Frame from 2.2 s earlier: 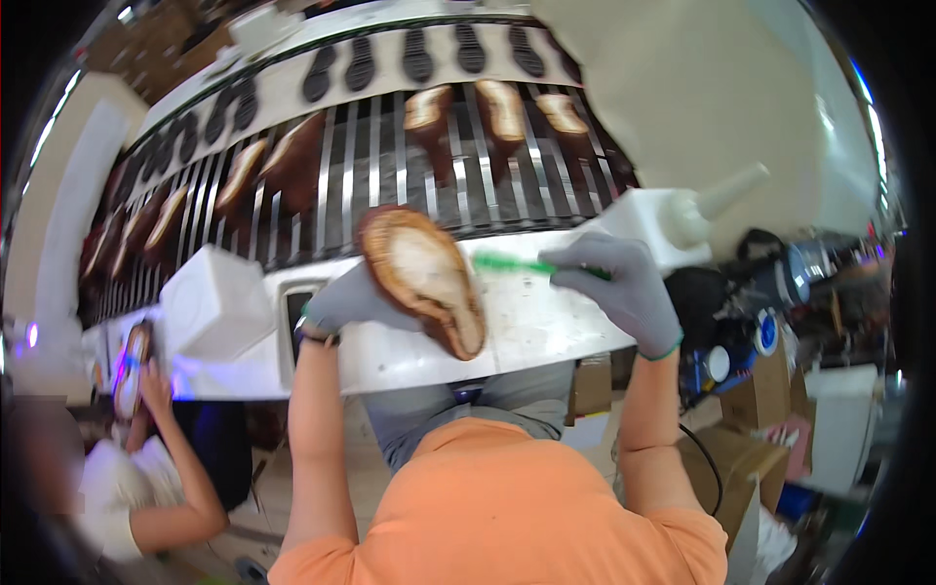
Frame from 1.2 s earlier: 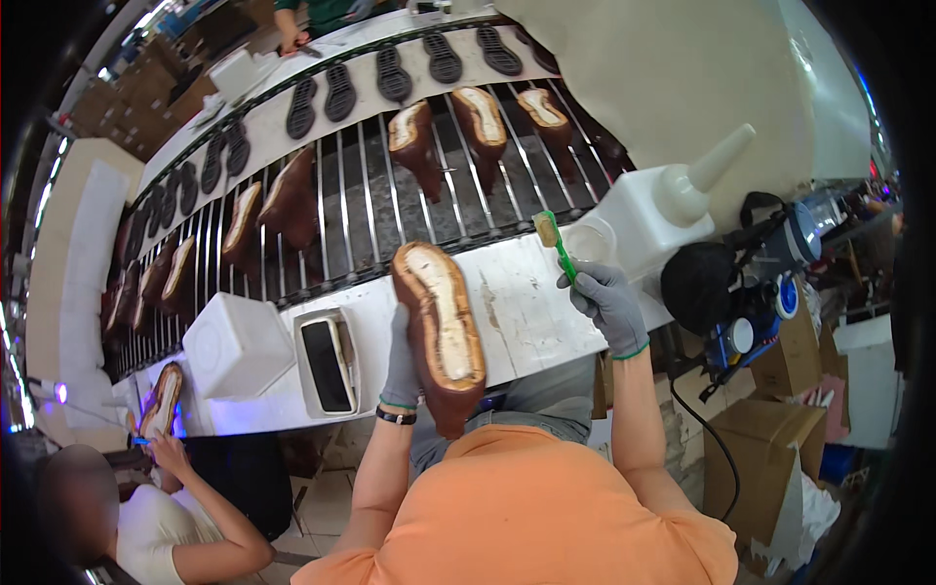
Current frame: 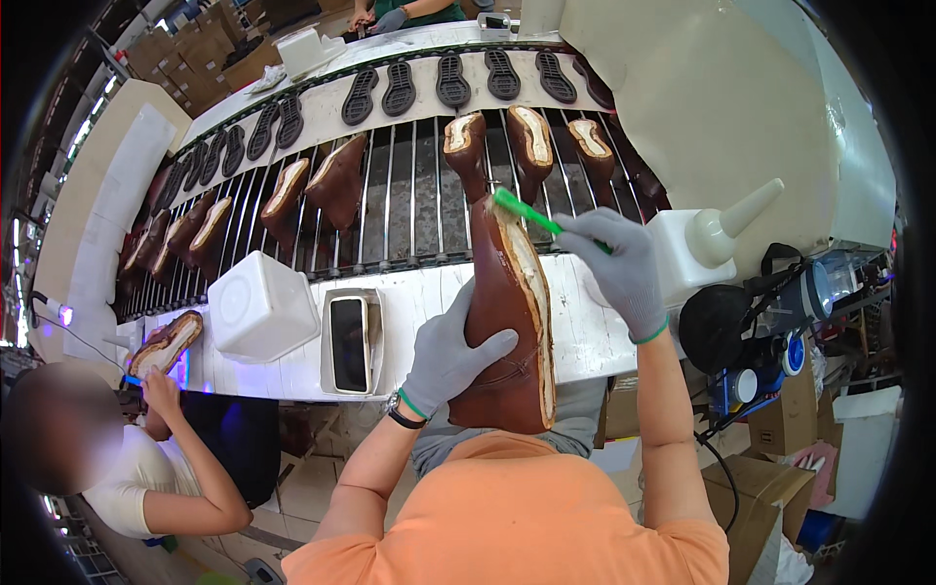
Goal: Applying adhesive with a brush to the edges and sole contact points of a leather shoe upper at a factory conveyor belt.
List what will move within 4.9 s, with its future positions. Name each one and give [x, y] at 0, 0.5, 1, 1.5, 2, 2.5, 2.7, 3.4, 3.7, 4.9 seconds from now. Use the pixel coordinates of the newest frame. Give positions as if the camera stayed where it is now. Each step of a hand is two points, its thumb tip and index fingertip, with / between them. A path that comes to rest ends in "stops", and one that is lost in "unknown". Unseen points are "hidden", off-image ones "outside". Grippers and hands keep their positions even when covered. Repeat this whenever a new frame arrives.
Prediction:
green glue brush: [550, 225] [547, 269] [557, 349] [553, 348] [563, 364] [550, 341] [544, 333] [546, 332] [577, 288] [480, 390]
brown leather boot upper: [507, 322] [484, 332] [467, 327] [461, 337] [476, 371] [494, 390] [491, 397] [488, 394] [481, 384] [437, 341]
left hand: [512, 337]/[478, 275] [485, 310]/[485, 278] [459, 294]/[470, 274] [453, 289]/[466, 276] [478, 297]/[508, 309] [543, 345]/[551, 324] [559, 388]/[557, 345] [546, 417]/[552, 368] [535, 386]/[527, 326] [469, 353]/[434, 332]
right hand: [567, 245]/[561, 222] [571, 277]/[557, 261] [577, 350]/[564, 333] [574, 348]/[559, 331] [581, 363]/[564, 348] [566, 344]/[545, 329] [562, 336]/[540, 320] [565, 329]/[545, 318] [593, 282]/[578, 270] [497, 395]/[490, 385]

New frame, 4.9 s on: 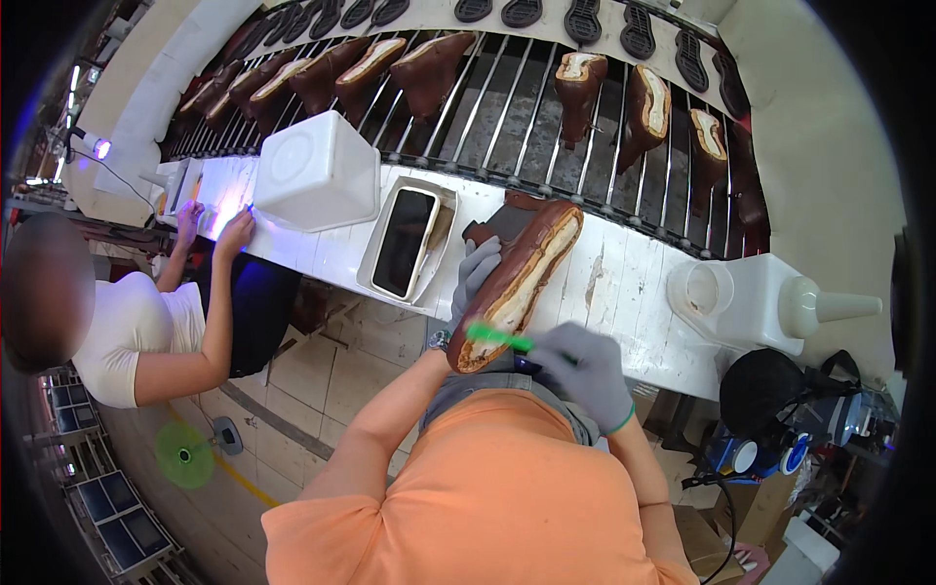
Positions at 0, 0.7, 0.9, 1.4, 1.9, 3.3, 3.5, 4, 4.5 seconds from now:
green glue brush: [524, 344] [653, 315] [654, 316] [649, 317] [649, 317] [547, 224] [560, 229] [562, 231] [565, 237]
brown leather boot upper: [515, 281] [531, 287] [541, 278] [510, 226] [495, 75] stops
left hand: [525, 297]/[499, 261] [550, 268]/[530, 225] [520, 329]/[525, 258] [488, 265]/[504, 249] [489, 118]/[474, 112] [605, 289]/[592, 276] [604, 289]/[591, 277] [607, 293]/[591, 279] [609, 296]/[589, 281]
right hand: [538, 357]/[536, 343] [655, 327]/[640, 316] [654, 326]/[638, 316] [649, 329]/[634, 318] [651, 331]/[636, 323] [522, 231]/[500, 223] [530, 242]/[507, 226] [529, 249]/[506, 232] [533, 255]/[511, 237]

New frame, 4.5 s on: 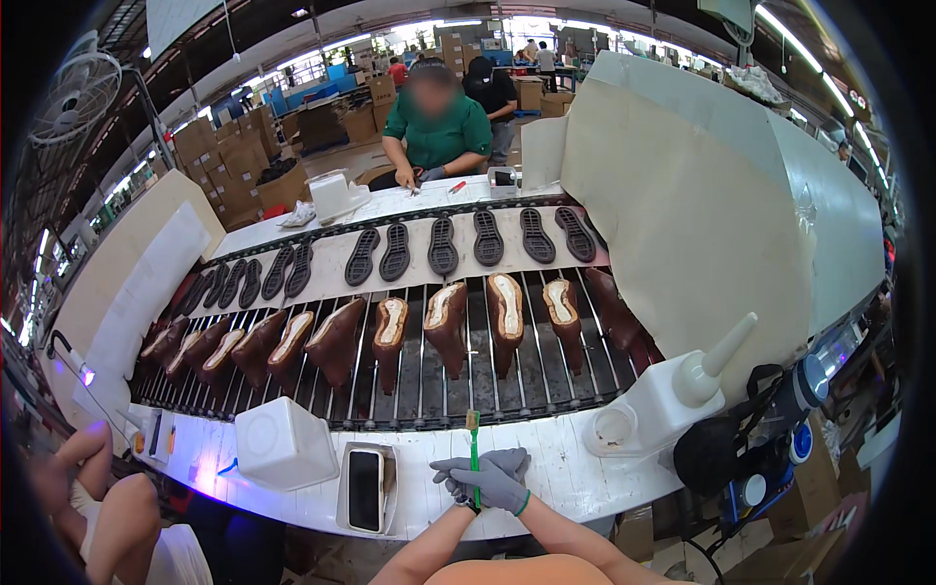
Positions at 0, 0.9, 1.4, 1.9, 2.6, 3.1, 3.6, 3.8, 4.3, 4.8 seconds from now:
green glue brush: [474, 450] [447, 487] [453, 481] [454, 484] [530, 462] [590, 498] [582, 498] [583, 500] [626, 440] [631, 436]
brown leather boot upper: [505, 319] [505, 319] [505, 319] [505, 319] [505, 319] [505, 319] [494, 322] [482, 336] [492, 443] [499, 462]
left hand: [534, 474]/[516, 470] [542, 472]/[524, 472] [544, 469]/[525, 470] [546, 468]/[526, 469] [502, 419]/[485, 410] [520, 360]/[484, 330] [496, 341]/[468, 325] [472, 355]/[440, 342] [509, 502]/[523, 477] [503, 432]/[484, 430]
right hand: [452, 473]/[434, 465] [452, 496]/[435, 479] [454, 494]/[437, 477] [457, 495]/[439, 479] [506, 478]/[494, 466] [579, 496]/[573, 483] [573, 498]/[570, 482] [572, 496]/[571, 487] [625, 458]/[628, 441] [638, 444]/[642, 445]

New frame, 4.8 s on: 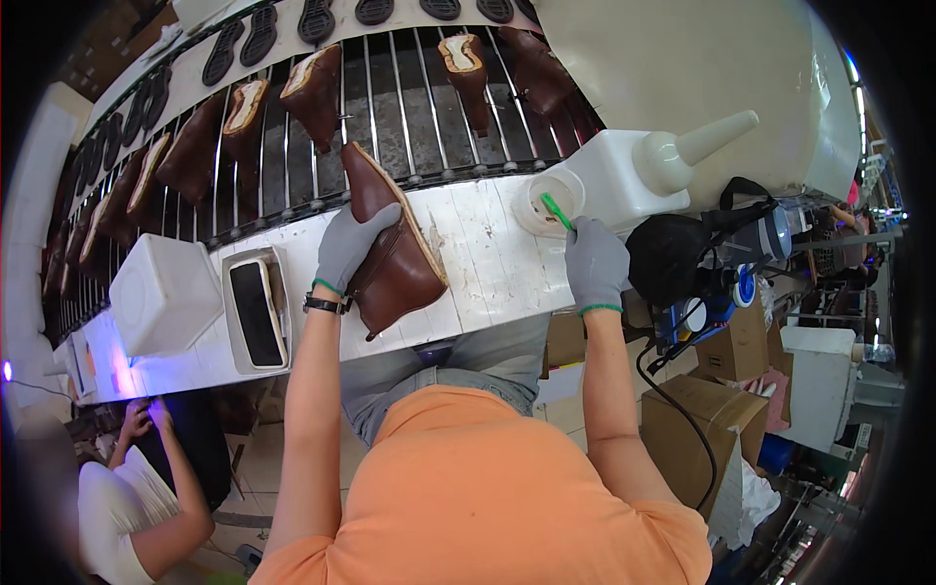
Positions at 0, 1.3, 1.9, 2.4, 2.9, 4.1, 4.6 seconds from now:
green glue brush: [563, 219] [458, 323] [468, 294] [468, 221] [475, 217] [467, 349] [485, 282]
brown leather boot upper: [390, 249] [412, 306] [415, 302] [420, 297] [422, 299] [410, 299] [431, 302]
left hand: [394, 208]/[373, 208] [406, 307]/[376, 277] [437, 310]/[385, 286] [434, 299]/[399, 287] [447, 302]/[395, 281] [440, 299]/[388, 261] [458, 297]/[425, 250]
right hand: [572, 230]/[577, 234] [468, 335]/[459, 315] [478, 305]/[470, 285] [482, 239]/[479, 229] [486, 230]/[483, 222] [483, 329]/[476, 316] [502, 306]/[492, 284]

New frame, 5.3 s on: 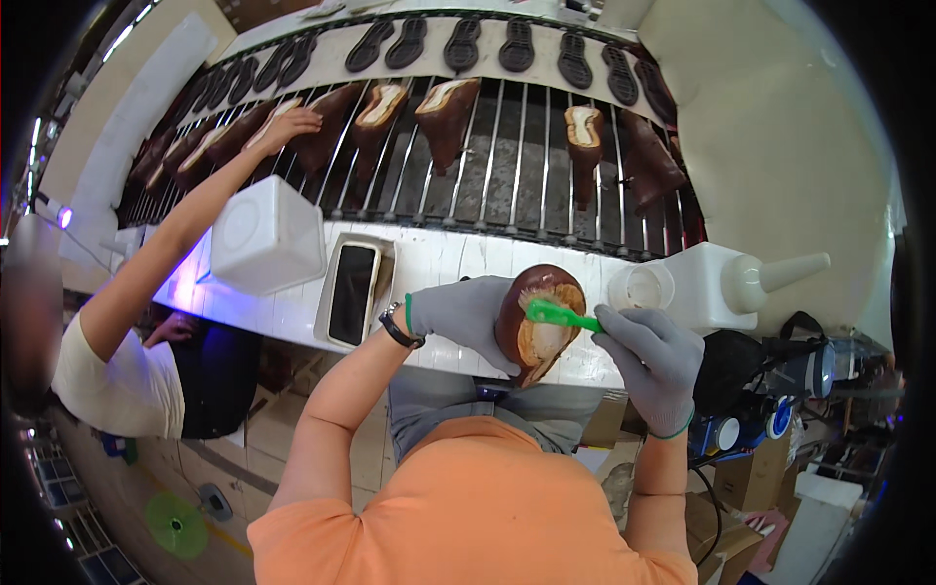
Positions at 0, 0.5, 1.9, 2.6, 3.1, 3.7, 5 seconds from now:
green glue brush: [582, 320] [627, 268] [631, 315] [601, 319] [605, 251] [597, 279] [599, 358]
brown leather boot upper: [537, 322] [549, 297] [507, 317] [537, 322] [543, 319] [529, 310] [514, 330]
left hand: [516, 374]/[552, 315] [515, 333]/[545, 301] [479, 261]/[513, 267] [523, 278]/[527, 257] [546, 313]/[525, 255] [524, 285]/[522, 249] [513, 262]/[531, 276]
right hand: [601, 337]/[604, 312] [634, 294]/[637, 267] [642, 338]/[632, 324] [611, 338]/[610, 313] [615, 270]/[615, 245] [621, 293]/[611, 273] [616, 361]/[604, 344]

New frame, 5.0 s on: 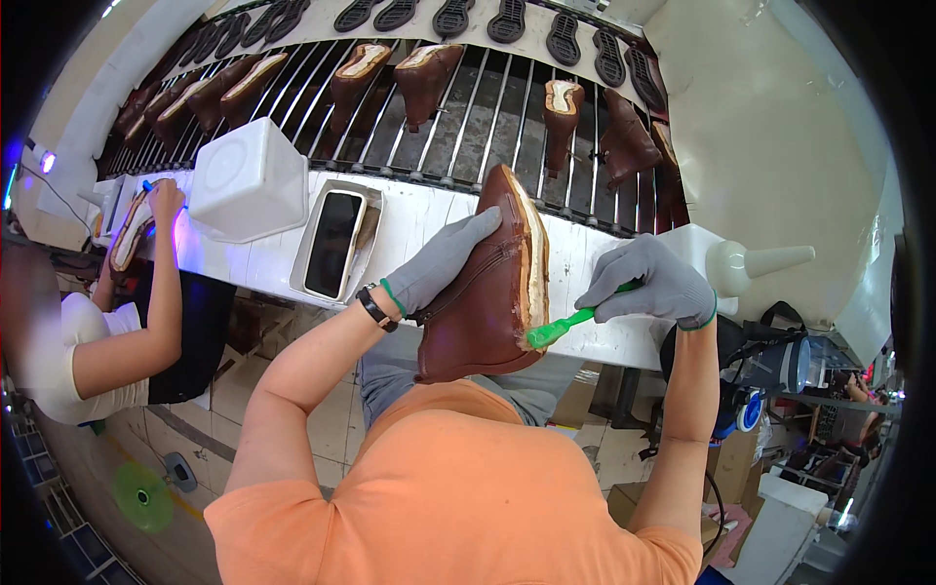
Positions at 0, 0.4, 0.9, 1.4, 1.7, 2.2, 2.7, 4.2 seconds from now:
green glue brush: [579, 316] [574, 293] [570, 268] [599, 278] [607, 258] [565, 223] [602, 279] [578, 312]
brown leather boot upper: [490, 285] [492, 318] [496, 323] [497, 331] [493, 243] [484, 212] [476, 226] [482, 101]
left hand: [494, 213]/[510, 233] [538, 287]/[548, 279] [544, 353]/[584, 345] [542, 351]/[583, 347] [489, 176]/[515, 187] [463, 149]/[466, 144] [471, 172]/[466, 165] [471, 158]/[446, 139]
right hand: [597, 320]/[585, 302] [592, 298]/[576, 281] [581, 270]/[565, 252] [613, 272]/[595, 256] [624, 272]/[614, 249] [586, 240]/[578, 217] [614, 288]/[605, 270] [579, 321]/[558, 316]

